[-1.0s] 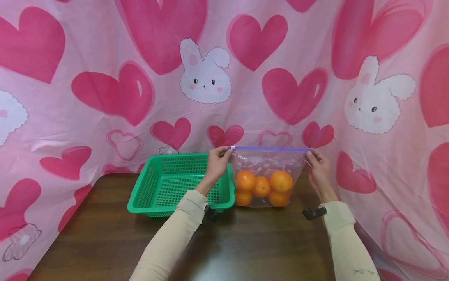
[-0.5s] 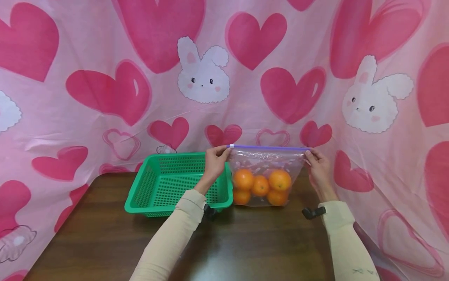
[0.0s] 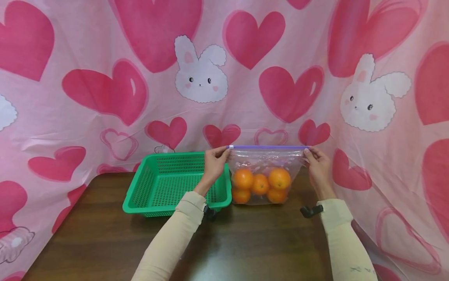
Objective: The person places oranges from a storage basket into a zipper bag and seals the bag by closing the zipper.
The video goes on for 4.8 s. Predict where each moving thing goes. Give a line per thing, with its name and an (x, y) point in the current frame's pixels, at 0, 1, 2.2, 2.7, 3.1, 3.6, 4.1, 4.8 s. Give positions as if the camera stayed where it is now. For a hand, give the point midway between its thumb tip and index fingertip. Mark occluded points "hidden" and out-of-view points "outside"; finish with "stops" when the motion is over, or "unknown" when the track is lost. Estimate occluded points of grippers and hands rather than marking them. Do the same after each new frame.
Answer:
left hand: (230, 148) (233, 151) (238, 173) (236, 165) (234, 168) (231, 156) stops
right hand: (308, 148) (262, 152) (265, 151) (264, 152) (264, 152) (262, 154) (256, 155) (233, 156)

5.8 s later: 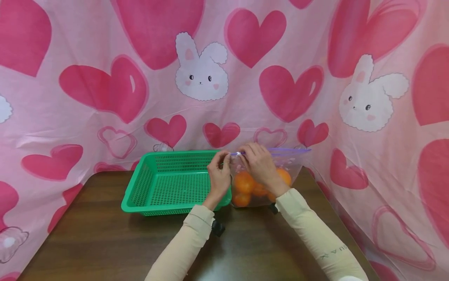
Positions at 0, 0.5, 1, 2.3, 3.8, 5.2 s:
left hand: (230, 155) (229, 157) (233, 156) (235, 155) (245, 157) (261, 156)
right hand: (239, 153) (247, 152) (250, 151) (260, 151) (273, 150) (279, 153)

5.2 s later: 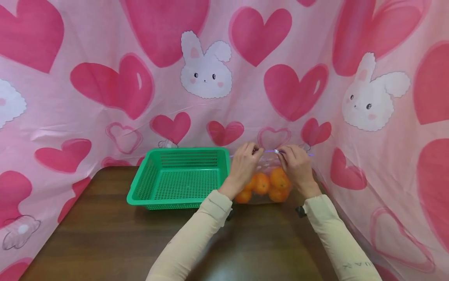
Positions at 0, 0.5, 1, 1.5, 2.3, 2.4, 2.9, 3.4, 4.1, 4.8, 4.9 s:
left hand: (263, 153) (263, 157) (264, 155) (273, 153) (272, 155) (271, 155) (281, 152) (286, 154) (284, 156) (236, 161) (235, 162)
right hand: (281, 150) (287, 151) (292, 151) (293, 151) (299, 152) (300, 151) (302, 151) (305, 153) (317, 153) (308, 157) (309, 158)

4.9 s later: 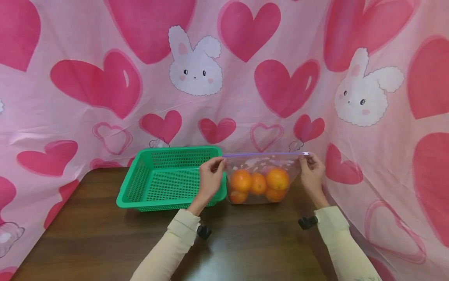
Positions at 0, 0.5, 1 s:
clear zipper bag of oranges: (261, 177) (266, 197) (261, 192)
left hand: (227, 161) (229, 170) (224, 162)
right hand: (302, 155) (305, 164) (291, 158)

